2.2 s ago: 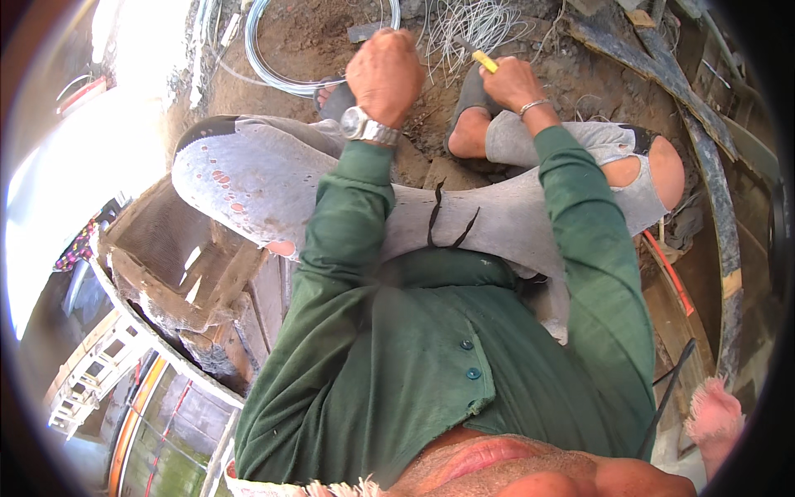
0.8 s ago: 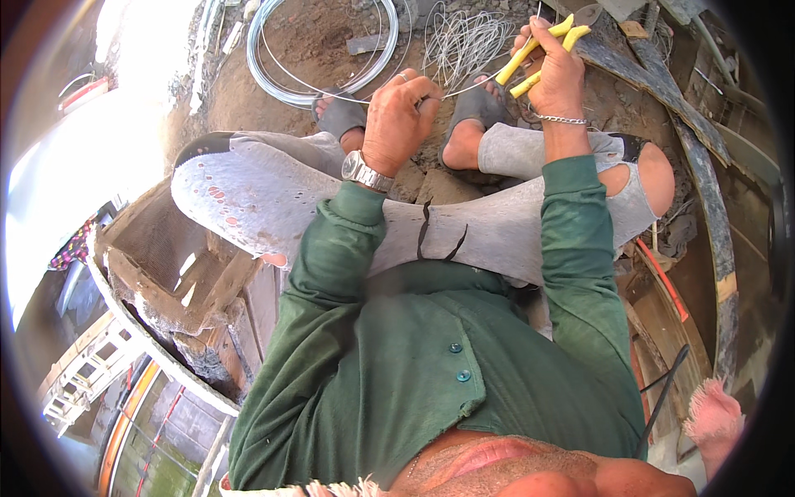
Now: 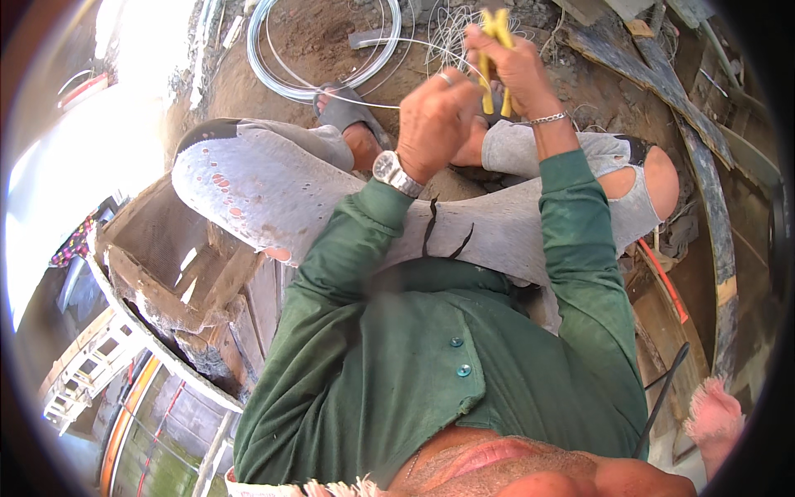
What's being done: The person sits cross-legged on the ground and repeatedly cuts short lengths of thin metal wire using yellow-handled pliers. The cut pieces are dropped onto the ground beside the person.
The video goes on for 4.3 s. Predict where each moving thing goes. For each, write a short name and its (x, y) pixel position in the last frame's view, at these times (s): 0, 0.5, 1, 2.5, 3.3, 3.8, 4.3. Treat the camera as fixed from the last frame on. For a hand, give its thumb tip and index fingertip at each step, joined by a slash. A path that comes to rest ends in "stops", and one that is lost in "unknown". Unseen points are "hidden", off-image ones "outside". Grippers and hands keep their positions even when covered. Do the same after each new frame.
yellow-handled pliers: (496, 43) (491, 55) (573, 39) (469, 65) stops
left hand: (471, 101)/(480, 95) (455, 53)/(452, 32) (430, 85)/(432, 67) (433, 46)/(433, 44) (432, 55)/(441, 52) stops
right hand: (469, 37)/(465, 48) (464, 69)/(468, 76) (542, 24)/(539, 23) (474, 80)/(476, 66) (463, 75)/(471, 71) (463, 75)/(471, 71) (445, 72)/(466, 76)

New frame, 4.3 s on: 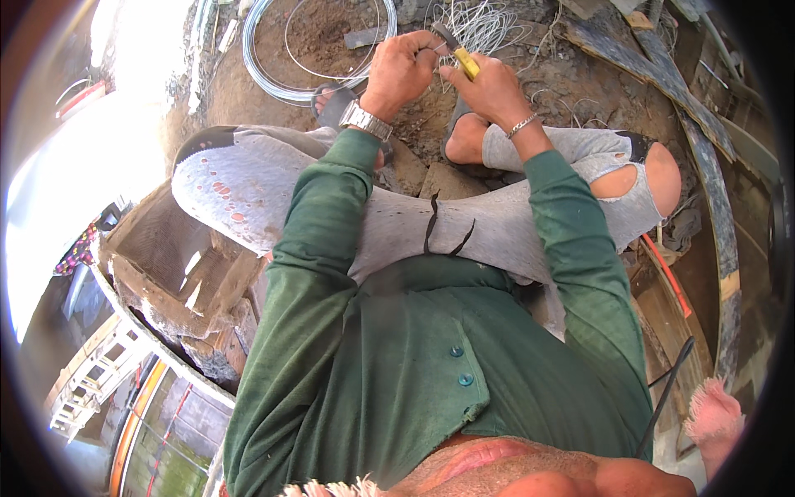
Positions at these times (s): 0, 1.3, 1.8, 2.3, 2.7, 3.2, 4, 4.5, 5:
yellow-handled pliers: (465, 60) (447, 35) (452, 33) (475, 13) (489, 30) (507, 25) (509, 47) (493, 48) (472, 63)
coil of thin metal wire: (319, 40) hidden hidden (343, 50) (297, 46) (319, 45) (306, 46) stops
right hand: (444, 69)/(465, 73) (439, 44)/(452, 45) (431, 32)/(439, 48) outside/(445, 1) (466, 28)/(458, 21) (482, 15)/(479, 14) (482, 44)/(481, 39) (461, 46)/(465, 60) (444, 76)/(454, 82)

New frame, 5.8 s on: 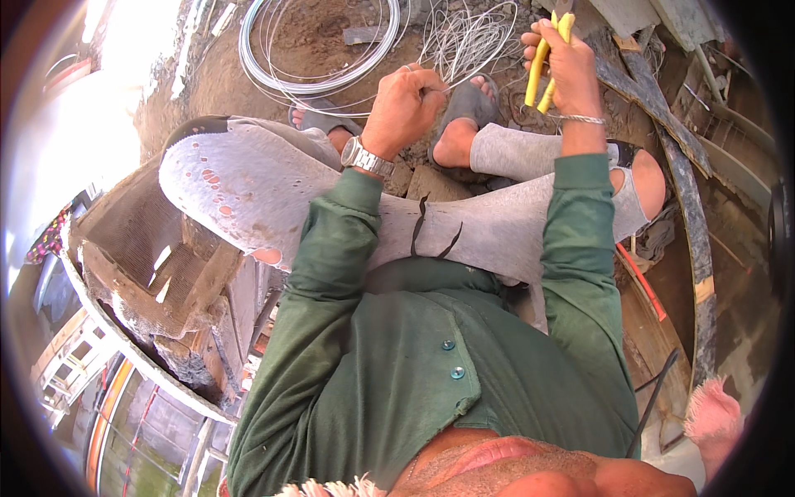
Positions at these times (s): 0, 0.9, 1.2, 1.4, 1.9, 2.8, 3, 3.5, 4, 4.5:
yellow-handled pliers: (554, 40) (472, 89) (472, 88) (468, 85) (470, 82) (465, 81) (464, 80) (455, 74) (455, 70) (475, 59)
left hand: (437, 94)/(443, 89) (430, 65)/(431, 63) (431, 67)/(431, 64) (438, 75)/(438, 72) (438, 71)/(440, 71) (429, 66)/(428, 69) (428, 64)/(427, 67) (423, 66)/(423, 68) (371, 52)/(381, 45) (442, 80)/(437, 75)
right hand: (544, 21)/(534, 25) (478, 112)/(480, 92) (478, 110)/(479, 89) (475, 106)/(475, 81) (460, 96)/(477, 97) (468, 93)/(471, 86) (461, 95)/(467, 86) (452, 89)/(468, 90) (448, 85)/(462, 85) (450, 65)/(449, 72)

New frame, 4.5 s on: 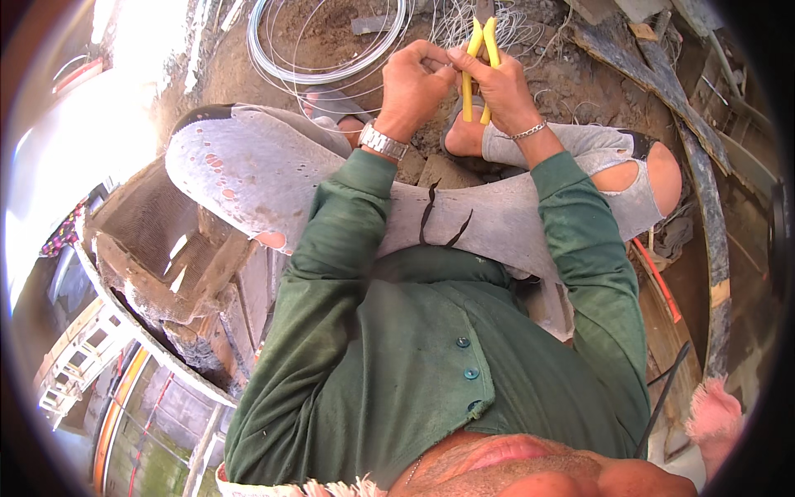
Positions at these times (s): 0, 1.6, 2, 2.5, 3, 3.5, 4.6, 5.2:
yellow-handled pliers: (482, 45) (483, 49) (476, 52) (569, 21) (500, 60) (473, 74) (480, 59) (479, 38)
left hand: (449, 67)/(444, 62) (452, 80)/(447, 62) (451, 79)/(449, 55) (451, 112)/(465, 96) (432, 68)/(440, 62) (435, 64)/(439, 61) (377, 46)/(386, 43) (282, 23)/(290, 12)
right hand: (456, 51)/(457, 58) (459, 64)/(462, 67) (457, 70)/(460, 72) (551, 7)/(544, 9) (492, 71)/(492, 67) (478, 85)/(477, 68) (479, 71)/(492, 71) (461, 35)/(458, 45)

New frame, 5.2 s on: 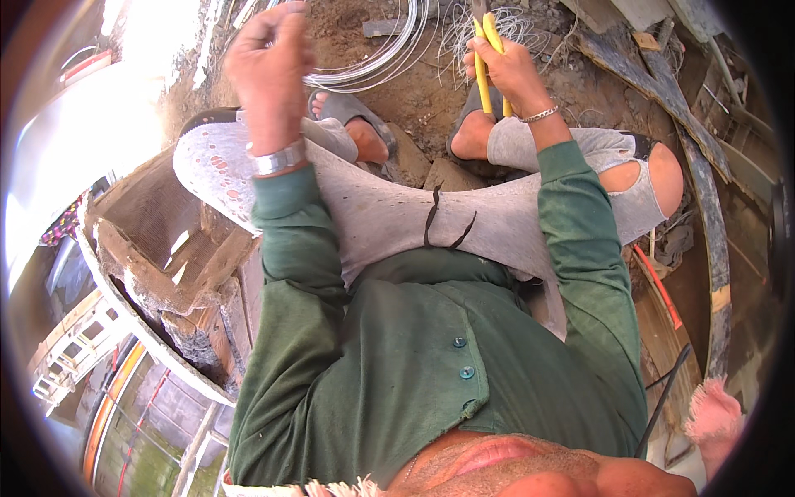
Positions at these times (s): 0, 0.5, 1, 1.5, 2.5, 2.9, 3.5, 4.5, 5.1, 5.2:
yellow-handled pliers: (487, 42) (475, 52) (536, 37) (520, 44) (482, 50) (475, 55) (559, 26) (463, 72) (485, 64) (483, 63)
coil of thin metal wire: (354, 31) (335, 29) (338, 25) (337, 27) (334, 29) (333, 31) (337, 26) (330, 31) stops
left hand: (298, 18)/(306, 8) (443, 61)/(444, 53) (437, 83)/(439, 81) (439, 77)/(440, 74) (445, 66)/(442, 46) (447, 68)/(437, 49) (437, 89)/(438, 85) (439, 67)/(436, 68) (411, 58)/(410, 62) (400, 58)/(403, 60)
right hand: (470, 39)/(466, 49) (447, 57)/(452, 57) (510, 24)/(510, 23) (493, 32)/(497, 27) (458, 51)/(459, 60) (454, 60)/(456, 66) (545, 3)/(540, 10) (461, 81)/(466, 70) (475, 70)/(488, 75) (480, 72)/(494, 76)

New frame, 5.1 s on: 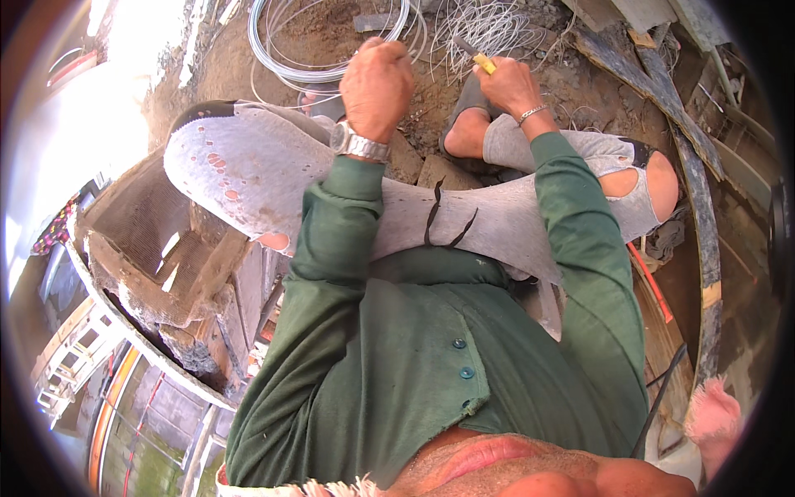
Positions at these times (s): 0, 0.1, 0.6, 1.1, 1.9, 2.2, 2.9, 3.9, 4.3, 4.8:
yellow-handled pliers: (481, 61) (478, 59) (473, 56) (532, 34) (508, 49) (517, 44) (478, 53) (568, 22) (563, 36) (475, 82)
left hand: (407, 56)/(406, 59) (395, 56)/(398, 58) (420, 56)/(426, 40) (427, 82)/(427, 81) (439, 70)/(436, 68) (444, 73)/(442, 74) (446, 62)/(441, 37) (425, 84)/(425, 78) (423, 50)/(418, 47) (434, 58)/(429, 55)
right hand: (470, 67)/(484, 72) (475, 69)/(489, 73) (445, 55)/(447, 63) (512, 16)/(506, 15) (479, 38)/(477, 38) (490, 32)/(486, 30) (449, 52)/(454, 61) outside/(550, 2) (531, 31)/(510, 29) (476, 97)/(475, 78)

